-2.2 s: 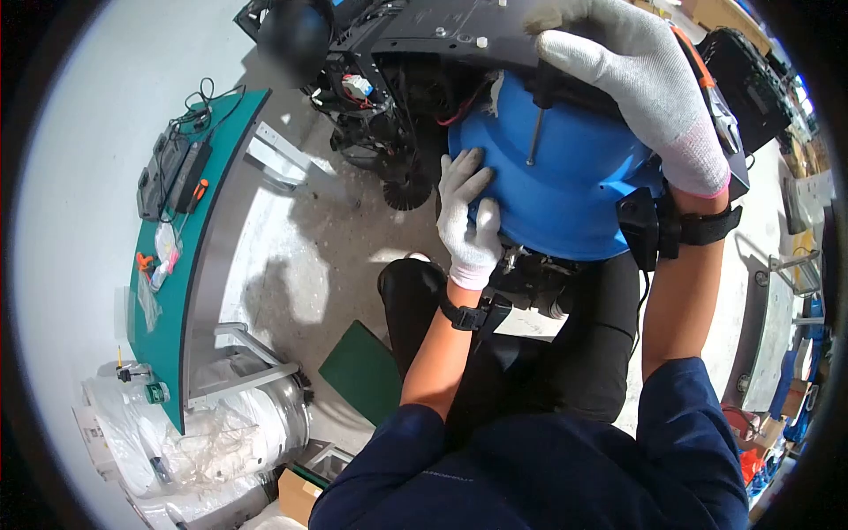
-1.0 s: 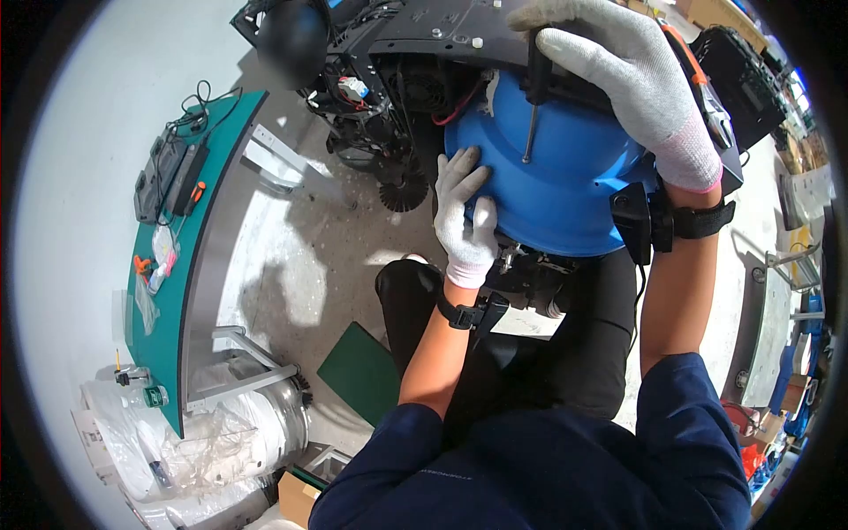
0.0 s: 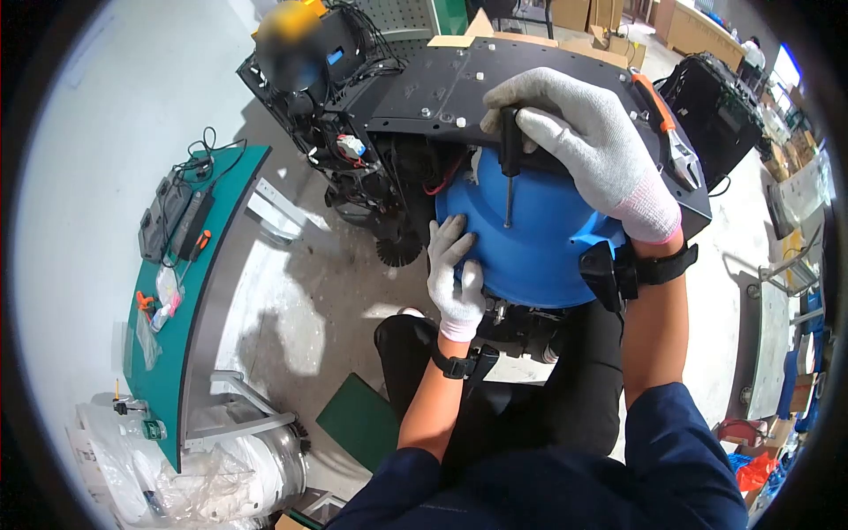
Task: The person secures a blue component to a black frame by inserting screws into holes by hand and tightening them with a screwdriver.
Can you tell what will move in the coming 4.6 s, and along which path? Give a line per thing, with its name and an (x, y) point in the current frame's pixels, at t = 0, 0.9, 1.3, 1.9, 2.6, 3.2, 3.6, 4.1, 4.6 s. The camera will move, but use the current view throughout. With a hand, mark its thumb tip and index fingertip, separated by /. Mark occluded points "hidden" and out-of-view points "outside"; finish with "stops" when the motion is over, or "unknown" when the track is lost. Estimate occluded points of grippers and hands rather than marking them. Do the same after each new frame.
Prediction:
black-handled screwdriver: (510, 166) (510, 170) (514, 172) (511, 172) (515, 172) (513, 172) (511, 170) (514, 185) (488, 196)
small silver screw: (507, 225) (506, 227) (505, 227) (504, 228) (506, 228) (505, 230) (498, 232) (495, 235) (490, 231)
right hand: (523, 117)/(498, 104) (515, 119)/(500, 106) (506, 128)/(501, 109) (510, 118)/(502, 101) (526, 110)/(500, 103) (520, 113)/(502, 95) (529, 119)/(511, 100) (510, 162)/(511, 135) (466, 182)/(468, 162)

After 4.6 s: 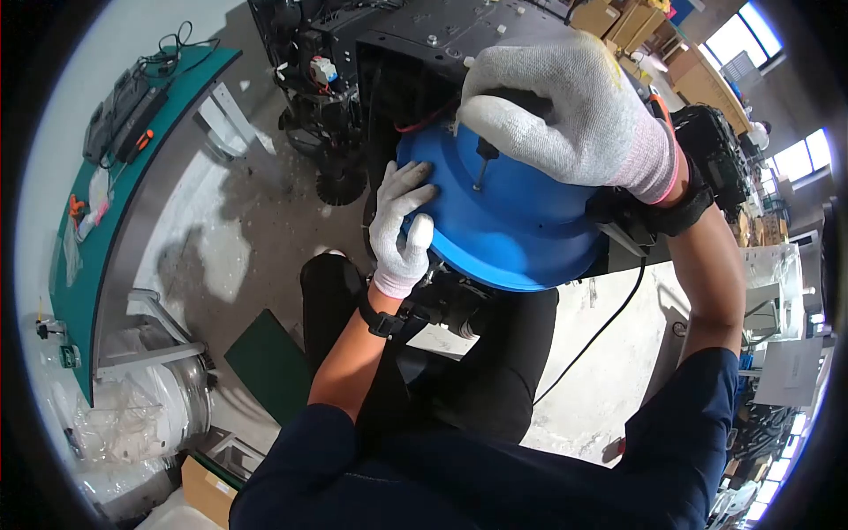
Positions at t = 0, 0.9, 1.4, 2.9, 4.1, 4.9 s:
black-handled screwdriver: (488, 147) (499, 132) stops
right hand: (471, 122)/(474, 104) (473, 91)/(498, 84) (497, 80)/(478, 65) (480, 98)/(470, 71) (463, 80)/(469, 69) (490, 83)/(473, 51)

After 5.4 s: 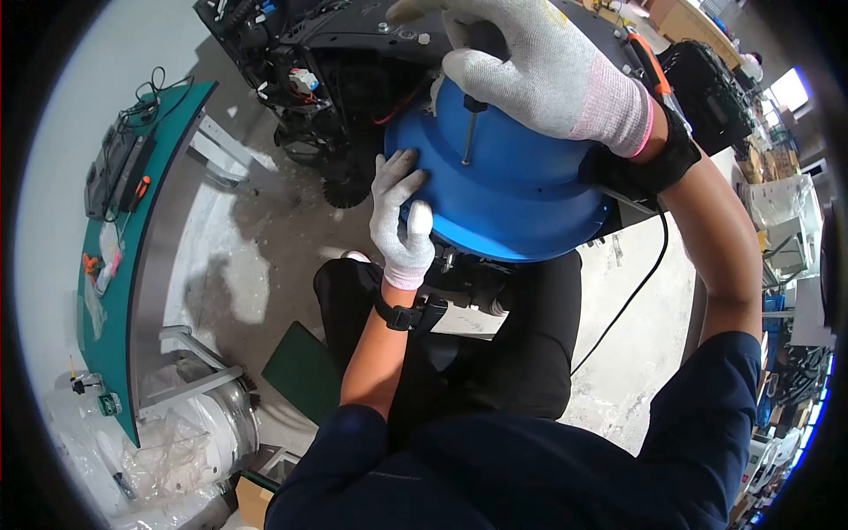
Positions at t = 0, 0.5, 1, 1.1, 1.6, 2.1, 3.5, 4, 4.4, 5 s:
right hand: (466, 53)/(420, 24) (436, 59)/(417, 27) (447, 64)/(426, 46) (448, 64)/(448, 57) (457, 58)/(431, 27) (465, 61)/(431, 19) (446, 64)/(434, 35) (441, 59)/(432, 49) (461, 61)/(433, 17) (447, 71)/(423, 40)

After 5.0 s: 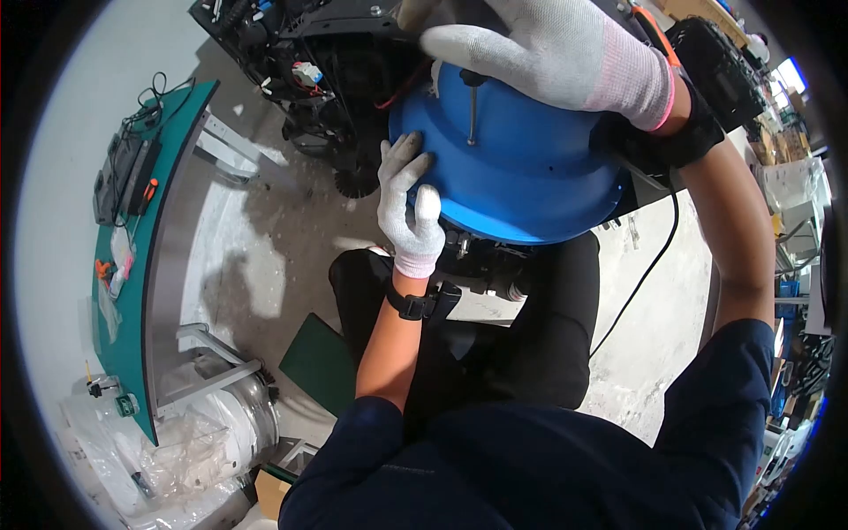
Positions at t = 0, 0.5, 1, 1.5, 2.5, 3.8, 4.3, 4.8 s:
small silver screw: (472, 142) (475, 141) (474, 141) (476, 143) (477, 143) (473, 142) (451, 136) (459, 136)
left hand: (430, 186)/(428, 155) (432, 185)/(431, 155) (432, 186)/(430, 156) (431, 188)/(429, 156) (431, 187)/(428, 155) (428, 187)/(428, 156) (434, 210)/(409, 185) (428, 210)/(411, 192)
right hand: (441, 45)/(415, 18) (480, 40)/(416, 2) (462, 31)/(426, 14) (467, 20)/outside (453, 26)/outside (446, 25)/(429, 17) (453, 40)/(461, 48) (492, 32)/(435, 11)

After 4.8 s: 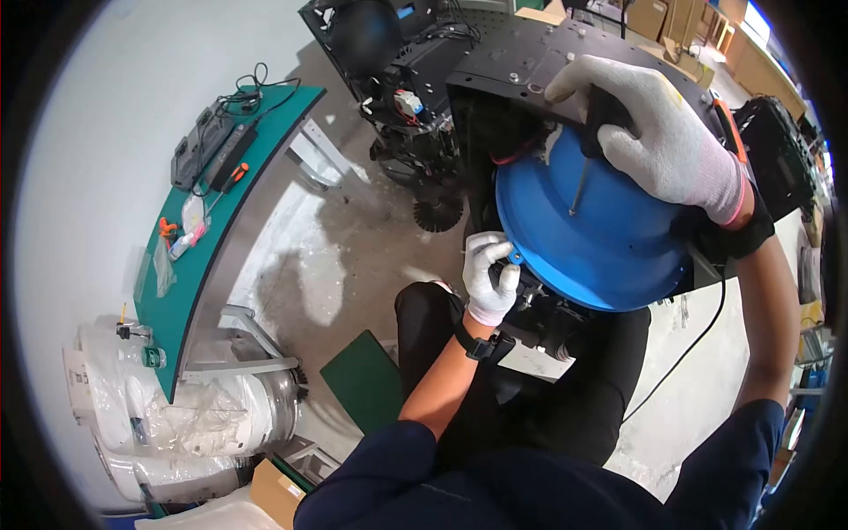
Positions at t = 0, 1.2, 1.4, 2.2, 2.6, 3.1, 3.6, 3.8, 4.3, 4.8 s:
black-handled screwdriver: (591, 150) (598, 154) (595, 151) (595, 150) (597, 152) (598, 154) (600, 157) (599, 156) (601, 151) (713, 203)
left hand: (518, 263)/(506, 244) (507, 268)/(498, 244) (508, 266)/(500, 244) (512, 266)/(502, 244) (514, 267)/(503, 241) (512, 262)/(502, 241) (493, 264)/(504, 248) (529, 232)/(527, 214) (572, 216)/(558, 205) (566, 211)/(553, 199)
right hand: (612, 129)/(569, 98) (572, 116)/(569, 104) (571, 107)/(573, 100) (587, 111)/(576, 98) (608, 126)/(576, 100) (576, 111)/(573, 95) (581, 127)/(574, 111) (593, 125)/(568, 92) (594, 129)/(576, 96) (730, 194)/(727, 163)

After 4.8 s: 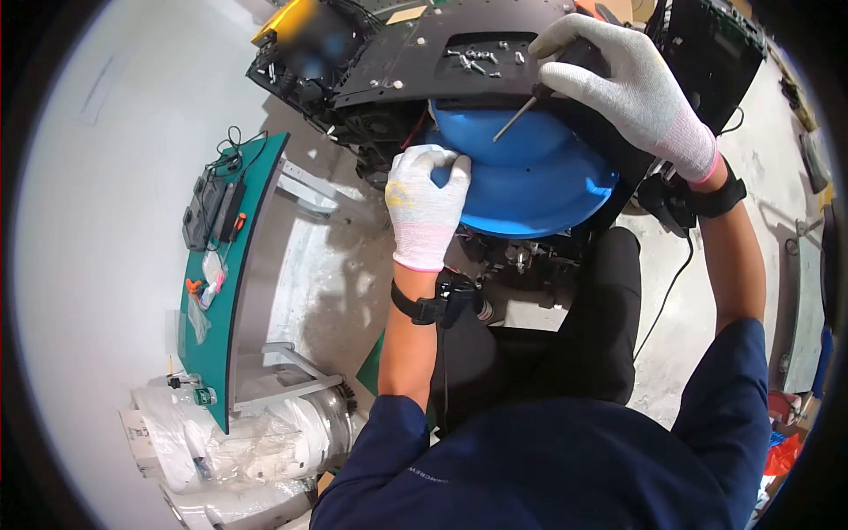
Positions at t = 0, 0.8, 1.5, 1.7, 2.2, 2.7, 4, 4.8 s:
black-handled screwdriver: (542, 90) (554, 94) (552, 97) (551, 97) (555, 96) (555, 99) (568, 97) (544, 97)
small silver screw: hidden hidden hidden hidden (488, 163) (524, 170) (525, 164) (514, 170)
left hand: (460, 162)/(447, 157) (457, 163)/(443, 157) (460, 166)/(450, 164) (458, 166)/(450, 162) (473, 164)/(473, 153) (513, 179)/(512, 162) (526, 178)/(518, 167) (527, 182)/(508, 161)
right hand: (551, 72)/(543, 48) (558, 75)/(553, 49) (556, 74)/(554, 52) (553, 77)/(556, 53) (562, 70)/(563, 50) (559, 72)/(559, 53) (565, 56)/(555, 14) (538, 65)/(520, 16)

